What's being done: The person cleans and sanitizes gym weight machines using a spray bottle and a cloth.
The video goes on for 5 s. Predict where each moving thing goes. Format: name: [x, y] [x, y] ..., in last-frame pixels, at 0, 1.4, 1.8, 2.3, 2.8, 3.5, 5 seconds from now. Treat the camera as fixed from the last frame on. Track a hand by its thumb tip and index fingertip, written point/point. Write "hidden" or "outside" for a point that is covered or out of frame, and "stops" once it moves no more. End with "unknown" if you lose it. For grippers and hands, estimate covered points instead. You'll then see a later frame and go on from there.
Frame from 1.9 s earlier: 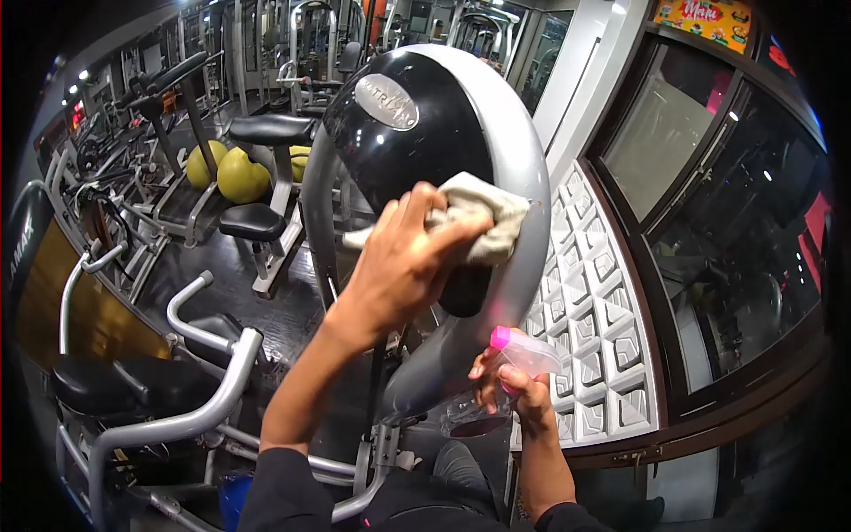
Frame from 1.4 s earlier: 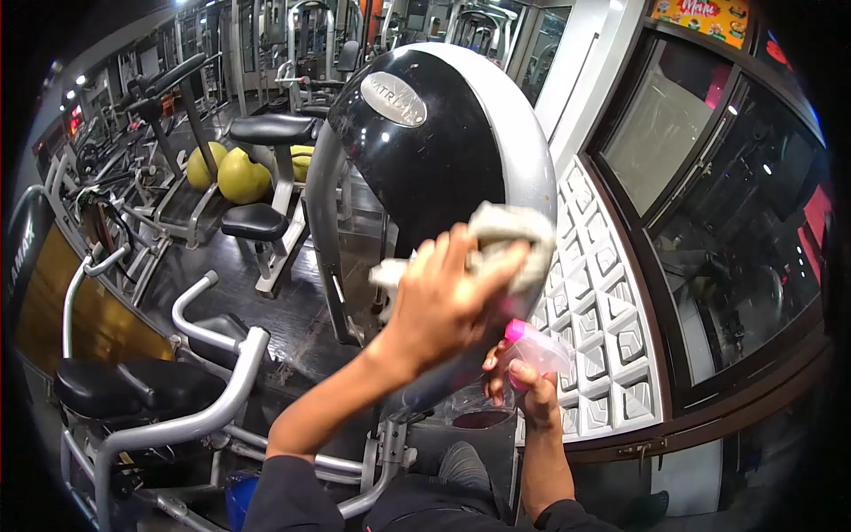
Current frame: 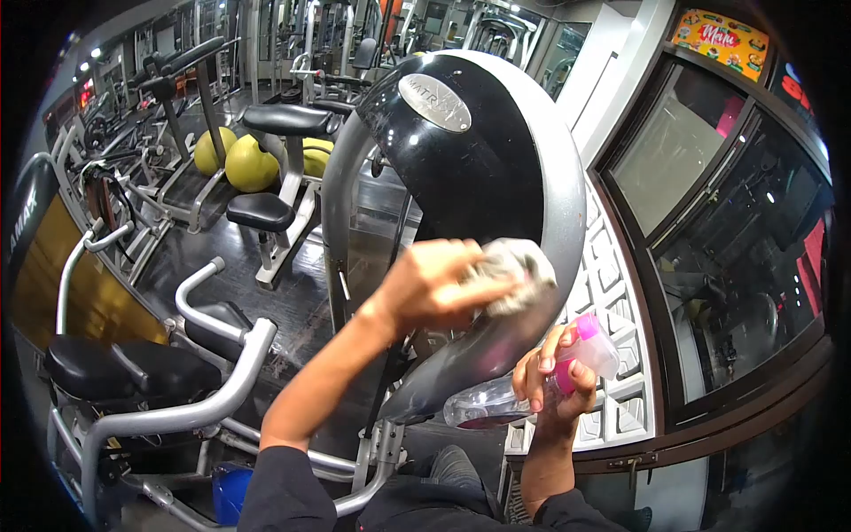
off-white cleaning cloth: [512, 275] [560, 180] [512, 102] [485, 101] [477, 225] [471, 230] [360, 102]
clear spray bottle with pink nozzle: [539, 386] [547, 352] [551, 349] [549, 354] [547, 360] [546, 360] [540, 353]
left hand: [478, 281]/[512, 270] [535, 182]/[563, 162] [499, 127]/[517, 95] [465, 132]/[489, 96] [448, 235]/[472, 205] [465, 266]/[469, 241] [369, 95]/[360, 82]
right hand: [574, 370]/[561, 337] [576, 336]/[567, 306] [575, 336]/[563, 305] [575, 343]/[560, 312] [595, 340]/[576, 312] [587, 341]/[572, 313] [575, 349]/[557, 317]

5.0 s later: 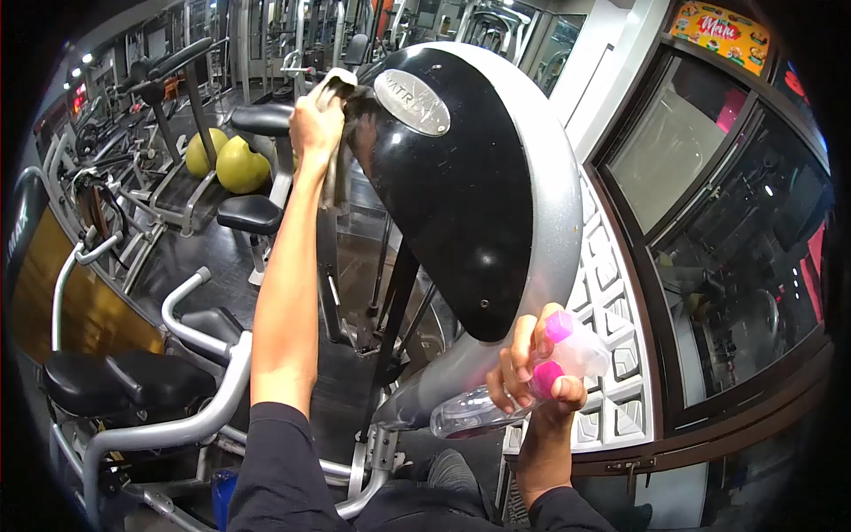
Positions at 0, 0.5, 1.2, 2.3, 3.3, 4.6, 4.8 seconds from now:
off-white cleaning cloth: [336, 104] [424, 180] [429, 72] [527, 254] [510, 301] [546, 480] [486, 469]
clear spray bottle with pink nozzle: [524, 390] [515, 392] [530, 390] [514, 430] [574, 462] [621, 491] [619, 460]
left hand: [345, 96]/[336, 82] [407, 209]/[426, 179] [440, 91]/[438, 69] [501, 306]/[532, 272] [507, 336]/[512, 319] [576, 507]/[537, 474] [518, 497]/[466, 463]
right hand: [563, 388]/[545, 348] [561, 400]/[544, 355] [575, 384]/[552, 346] [532, 435]/[526, 399] [584, 456]/[586, 431] [622, 513]/[603, 461] [638, 463]/[608, 412]

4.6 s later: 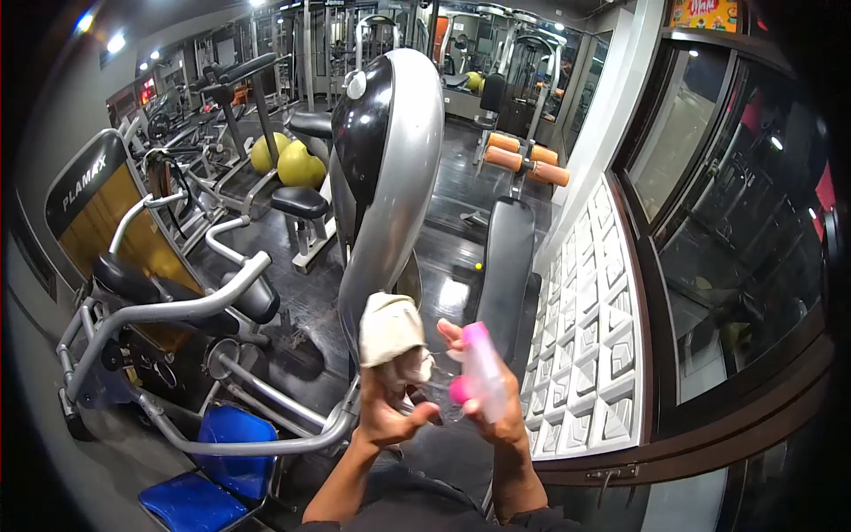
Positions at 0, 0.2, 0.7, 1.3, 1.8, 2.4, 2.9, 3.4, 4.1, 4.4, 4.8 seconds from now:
off-white cleaning cloth: [394, 339] [349, 314] [308, 291] [314, 354] [381, 357] [388, 366] [408, 284] [382, 282] [396, 253] [406, 164] [395, 194]
clear spray bottle with pink nozzle: [472, 383] [470, 335] [452, 294] [485, 290] [433, 389] [372, 392] [374, 407] [346, 408] [341, 365] [342, 351] [341, 344]
left hand: [431, 402]/[393, 337] [368, 354]/[342, 312] [327, 325]/[301, 291] [337, 391]/[305, 356] [435, 423]/[402, 378] [400, 391]/[390, 374] [391, 401]/[372, 362] [364, 403]/[355, 372] [361, 364]/[360, 336] [363, 351]/[365, 324] [364, 345]/[368, 318]
right hand: [461, 409]/[454, 335] [478, 330]/[464, 281] [443, 265]/[441, 254] [475, 257]/[475, 260] [395, 391]/[424, 347] [387, 362]/[383, 346] [432, 264]/[424, 256] [365, 291]/[363, 286] [367, 275]/[382, 245] [407, 159]/[409, 122] [384, 222]/[370, 194]

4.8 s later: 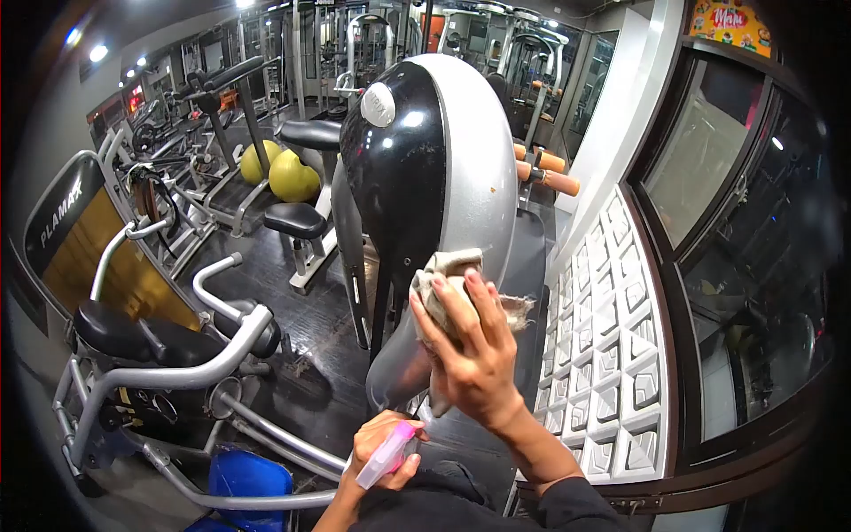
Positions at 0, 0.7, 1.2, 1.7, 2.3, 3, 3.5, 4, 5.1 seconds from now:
off-white cleaning cloth: [459, 286] [487, 183] [440, 293] [472, 238] [472, 187] [427, 344] [435, 310] [499, 221] [491, 136]
clear spray bottle with pink nozzle: [391, 456] [391, 459] [386, 456] [391, 456] [382, 452] [367, 441] [382, 454] [434, 464] [489, 435]
left hand: [417, 454]/[420, 425] [417, 455]/[422, 429] [414, 451]/[418, 423] [417, 452]/[423, 426] [407, 449]/[411, 420] [391, 435]/[392, 412] [405, 451]/[397, 419] [455, 453]/[442, 419] [502, 419]/[491, 387]
right hand: [443, 323]/[424, 289] [437, 116]/[418, 99] [445, 287]/[412, 266] [472, 217]/[448, 194] [484, 105]/[460, 71] [419, 354]/[400, 354] [434, 309]/[403, 295] [487, 159]/[465, 132] [480, 72]/[465, 55]

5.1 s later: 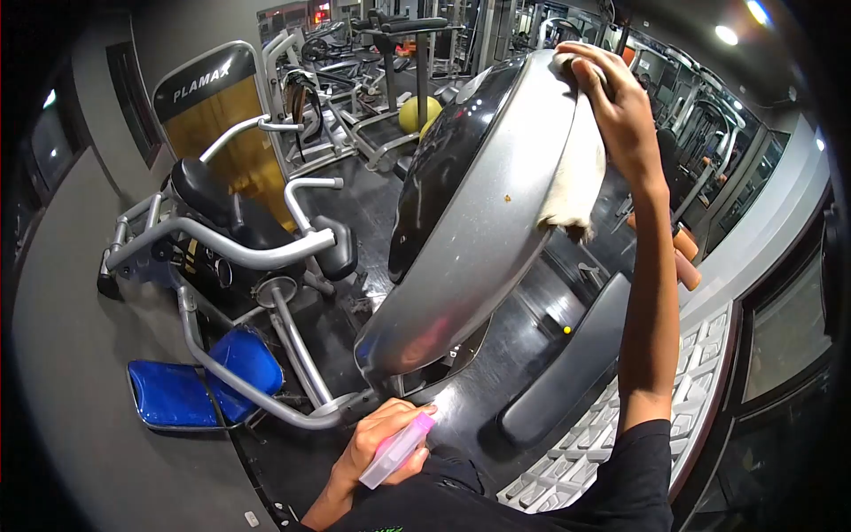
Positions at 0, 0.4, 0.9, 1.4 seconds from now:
off-white cleaning cloth: [576, 153] [573, 130] [575, 69] [559, 139]
clear spray bottle with pink nozzle: [396, 451] [441, 436] [511, 421] [543, 402]
left hand: [424, 449]/[433, 413] [472, 434]/[484, 400] [534, 413]/[540, 375] [559, 389]/[558, 356]
right hand: [578, 72]/[566, 50] [569, 108]/[573, 67] [576, 58]/[567, 41] [562, 193]/[570, 178]

